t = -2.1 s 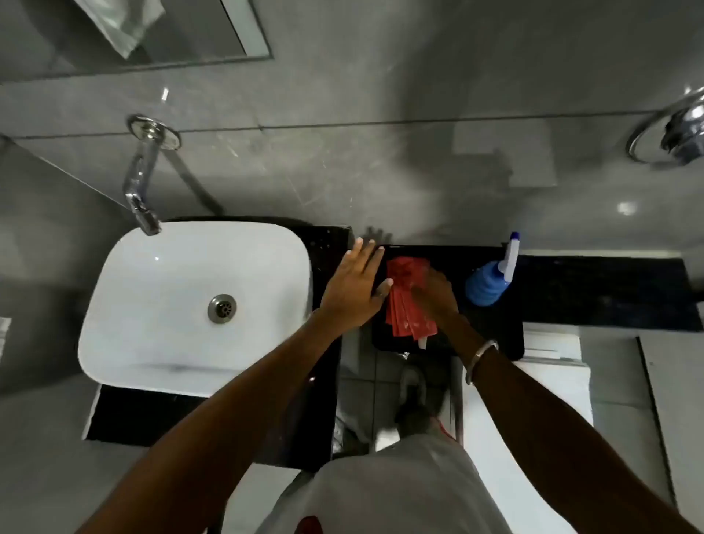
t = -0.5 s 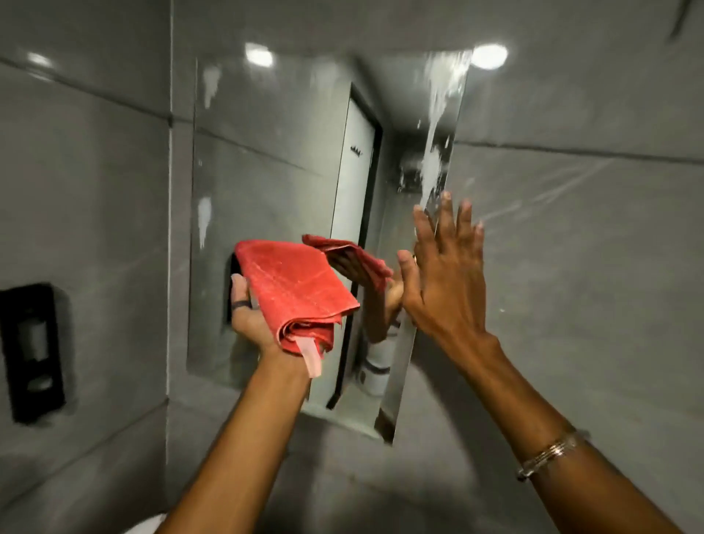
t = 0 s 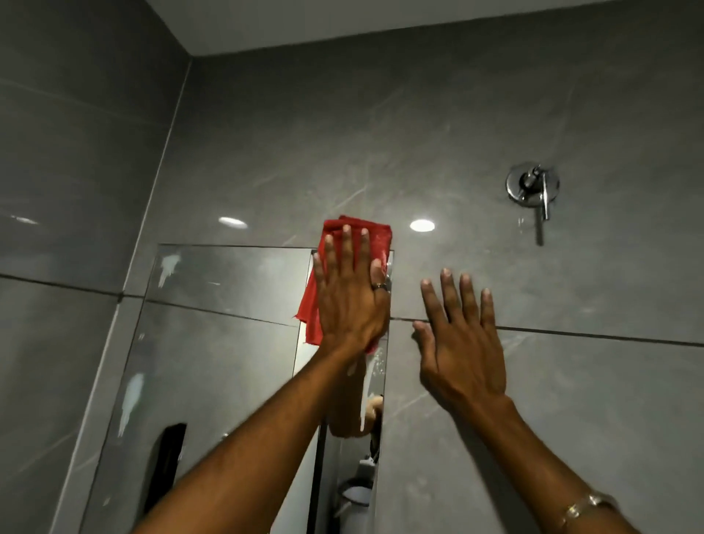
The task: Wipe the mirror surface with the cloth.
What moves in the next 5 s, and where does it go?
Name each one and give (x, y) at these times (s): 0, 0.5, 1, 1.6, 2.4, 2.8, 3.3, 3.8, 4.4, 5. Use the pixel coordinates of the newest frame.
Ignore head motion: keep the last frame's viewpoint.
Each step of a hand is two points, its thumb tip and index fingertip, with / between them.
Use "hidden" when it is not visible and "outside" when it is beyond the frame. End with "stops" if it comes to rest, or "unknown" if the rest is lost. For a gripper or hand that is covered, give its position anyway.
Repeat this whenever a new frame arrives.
red cloth: (347, 281) (352, 281) (362, 283) (363, 324) outside outside (362, 338) (355, 274) (259, 274) (166, 273)
left hand: (376, 265)/(352, 230) (388, 263)/(360, 229) (398, 267)/(372, 232) (399, 315)/(376, 280) outside outside (399, 332)/(379, 295) (391, 270)/(376, 231) (287, 268)/(275, 231) (181, 253)/(162, 228)
right hand: (421, 319)/(434, 277) (419, 322)/(435, 279) (419, 321)/(435, 278) (414, 340)/(429, 297) outside/(422, 525) outside/(425, 476) (428, 376)/(439, 326) (409, 309)/(420, 266) (290, 276)/(304, 235) (226, 280)/(242, 238)

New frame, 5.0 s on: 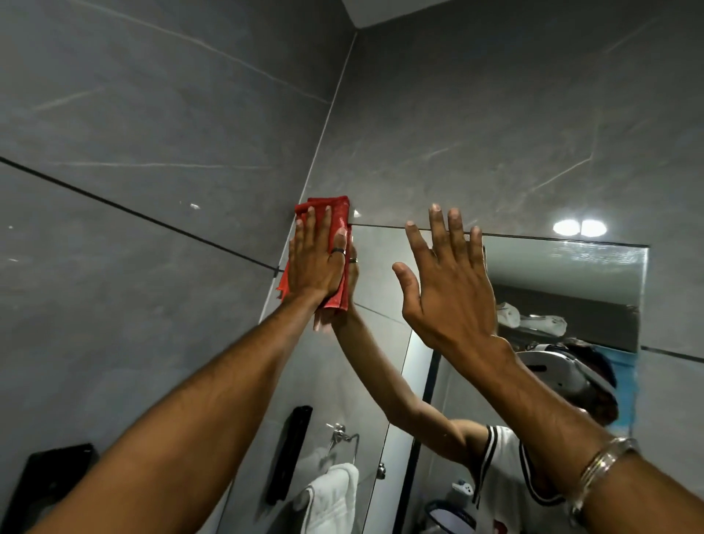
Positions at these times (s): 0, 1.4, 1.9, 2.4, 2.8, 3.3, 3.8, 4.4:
red cloth: (319, 253) outside outside (570, 363) (444, 283) (334, 268) (603, 280) outside
left hand: (337, 234)/(320, 206) outside outside (648, 375)/(600, 307) (485, 283)/(466, 232) (356, 246)/(338, 222) (678, 274)/(643, 218) outside/(601, 498)
right hand: (399, 266)/(416, 218) outside outside (703, 484)/(701, 394) (559, 336)/(569, 275) (545, 349)/(553, 291) outside outside

